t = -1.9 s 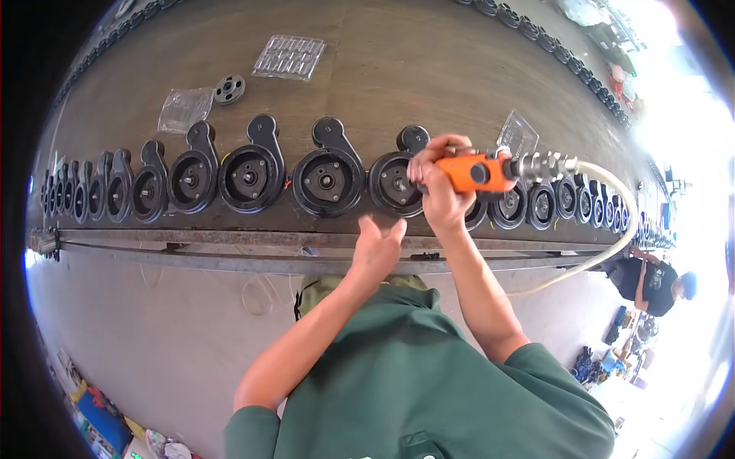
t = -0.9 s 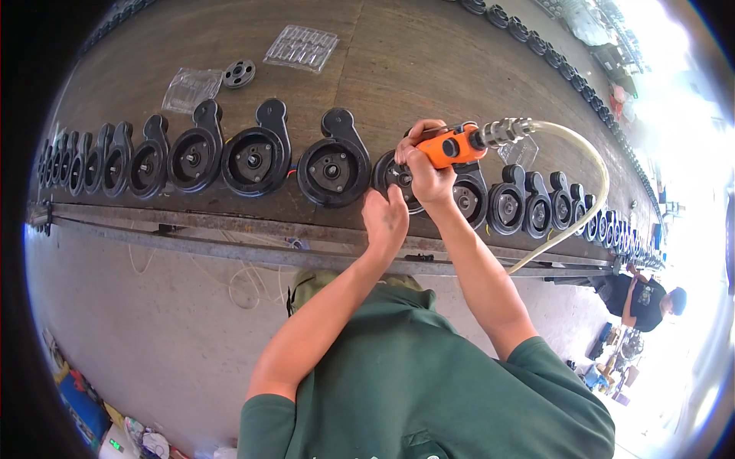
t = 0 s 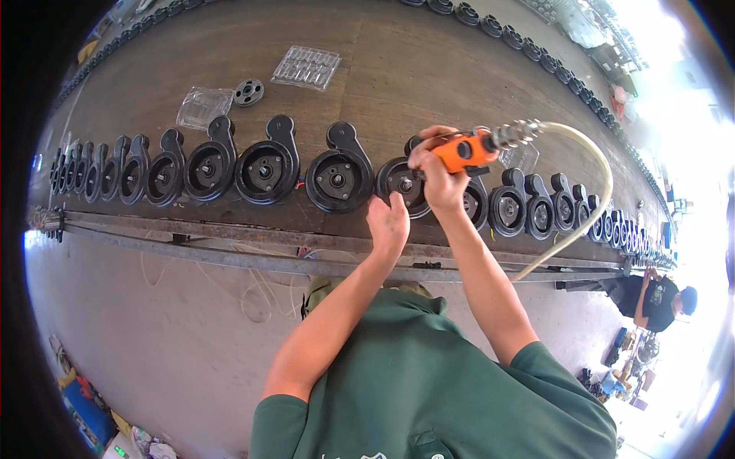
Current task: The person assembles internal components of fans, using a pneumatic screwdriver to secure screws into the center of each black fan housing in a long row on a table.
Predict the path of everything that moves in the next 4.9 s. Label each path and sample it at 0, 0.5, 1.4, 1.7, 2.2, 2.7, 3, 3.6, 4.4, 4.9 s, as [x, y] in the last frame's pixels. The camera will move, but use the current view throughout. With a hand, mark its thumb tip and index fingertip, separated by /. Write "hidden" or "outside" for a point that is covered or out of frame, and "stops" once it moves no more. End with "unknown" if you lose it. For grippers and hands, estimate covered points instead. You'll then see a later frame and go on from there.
orange pneumatic screwdriver: [464, 150] [484, 151] [483, 167] [477, 183] [459, 201] [456, 201] [461, 208] [483, 213] [554, 222] [538, 212]
left hand: [393, 192]/[383, 200] [390, 195]/[386, 201] [392, 194]/[391, 200] [393, 192]/[390, 194] [396, 194]/[392, 201] [404, 236]/[402, 231] [391, 222]/[406, 184] [389, 217]/[402, 190] [437, 213]/[443, 189] [439, 217]/[446, 186]
right hand: [422, 151]/[427, 135] [451, 149]/[455, 135] [444, 161]/[449, 143] [439, 180]/[444, 164] [419, 198]/[424, 183] [420, 193]/[427, 176] [427, 189]/[437, 180] [446, 191]/[461, 179] [534, 214]/[535, 202] [515, 205]/[521, 195]

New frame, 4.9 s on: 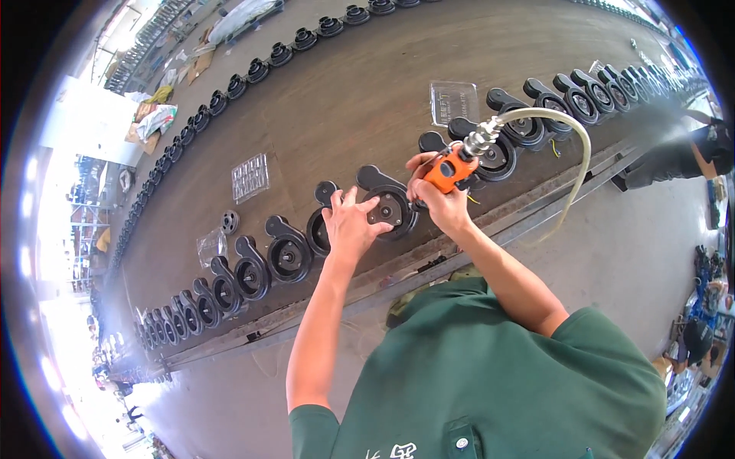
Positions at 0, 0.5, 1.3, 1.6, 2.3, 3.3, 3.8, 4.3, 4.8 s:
orange pneumatic screwdriver: [449, 168] [419, 167] [413, 153] [407, 156] [416, 175] [433, 171] [423, 184] [421, 192] [428, 194]
left hand: [385, 230]/[375, 200] [390, 227]/[379, 209] [391, 226]/[381, 213] [390, 225]/[379, 216] [392, 221]/[381, 213] [391, 220]/[380, 211] [394, 220]/[383, 210] [396, 241]/[366, 189] [397, 241]/[366, 192]
right hand: [415, 183]/[414, 169] [390, 183]/[391, 171] [384, 171]/[384, 158] [379, 174]/[380, 163] [383, 185]/[381, 177] [404, 189]/[399, 175] [395, 205]/[391, 193] [393, 212]/[388, 200] [397, 212]/[395, 201]

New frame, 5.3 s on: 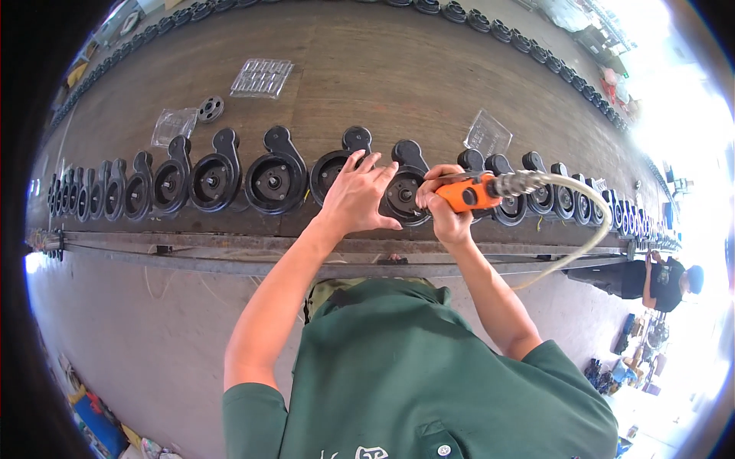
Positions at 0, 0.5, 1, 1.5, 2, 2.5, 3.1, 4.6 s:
orange pneumatic screwdriver: [469, 193] [452, 160] [446, 168] [451, 165] [426, 169] [430, 166] [423, 162] [482, 202]
right hand: [426, 193]/[428, 177] [413, 165]/[416, 148] [407, 173]/[409, 156] [411, 171]/[413, 153] [390, 179]/[392, 164] [393, 176]/[394, 165] [390, 175]/[391, 163] [443, 198]/[449, 180]

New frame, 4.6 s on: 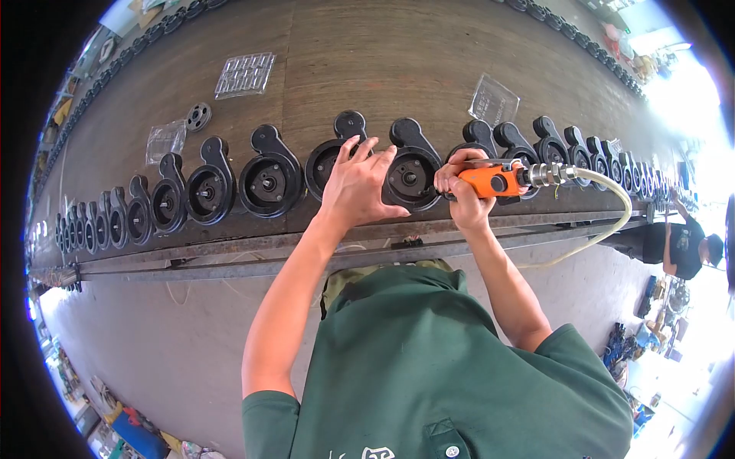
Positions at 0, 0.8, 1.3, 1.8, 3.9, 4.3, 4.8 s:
orange pneumatic screwdriver: [493, 180] [487, 184] [471, 177] [481, 131] [549, 167] [537, 164] [543, 145]
left hand: [403, 211]/[391, 148] [405, 212]/[390, 148] [404, 209]/[390, 147] [403, 212]/[390, 149] [455, 188]/[456, 154] [454, 189]/[454, 158] [455, 187]/[454, 161]
right hand: [449, 179]/[453, 159] [443, 182]/[448, 164] [429, 181]/[430, 162] [440, 134]/[441, 114] [522, 159]/[529, 144] [506, 157]/[512, 145] [516, 139]/[516, 126]

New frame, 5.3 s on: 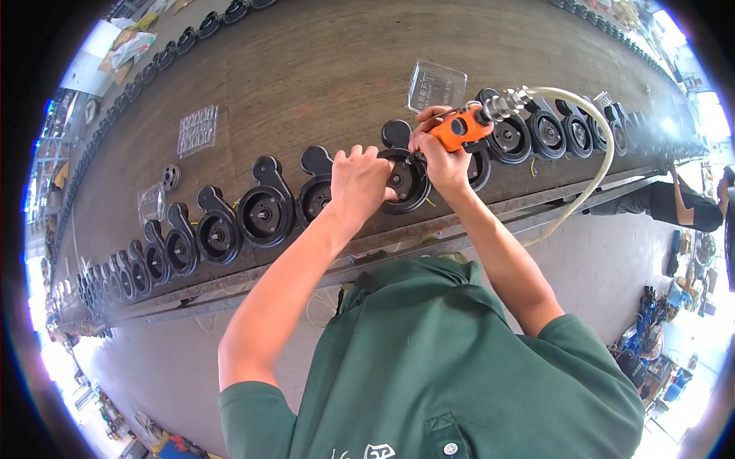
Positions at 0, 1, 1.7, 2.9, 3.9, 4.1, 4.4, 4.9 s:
orange pneumatic screwdriver: [461, 127] [459, 151] [452, 161] [457, 162] [451, 164] [448, 167] [463, 159] [462, 153]
right hand: [420, 135]/[420, 120] [419, 163]/[418, 144] [409, 170]/[409, 157] [415, 174]/[415, 155] [409, 177]/[410, 161] [406, 173]/[408, 158] [419, 169]/[418, 150] [420, 166]/[418, 147]

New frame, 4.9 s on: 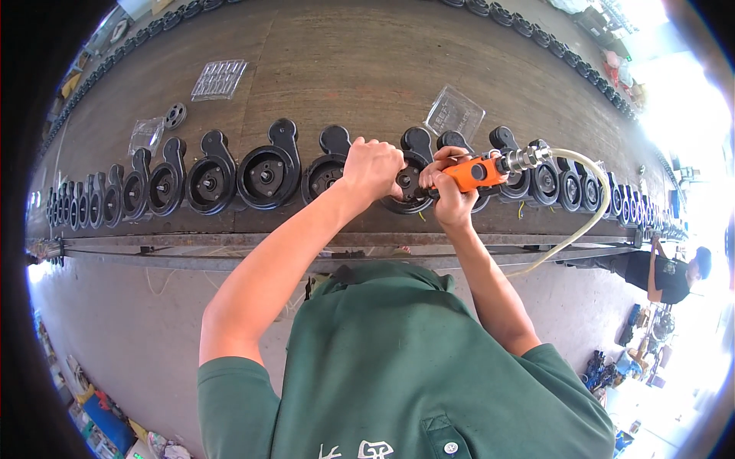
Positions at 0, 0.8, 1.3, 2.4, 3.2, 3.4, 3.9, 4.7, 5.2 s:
orange pneumatic screwdriver: [475, 172] [467, 184] [457, 142] [427, 146] [477, 135] [481, 137] [462, 145] [469, 169] [468, 180]
right hand: [435, 173]/[437, 156] [425, 182]/[426, 168] [417, 145]/[420, 127] [388, 155]/[392, 144] [441, 136]/[443, 124] [448, 136]/[450, 125] [426, 147]/[430, 136] [430, 171]/[435, 155] [428, 179]/[432, 162]

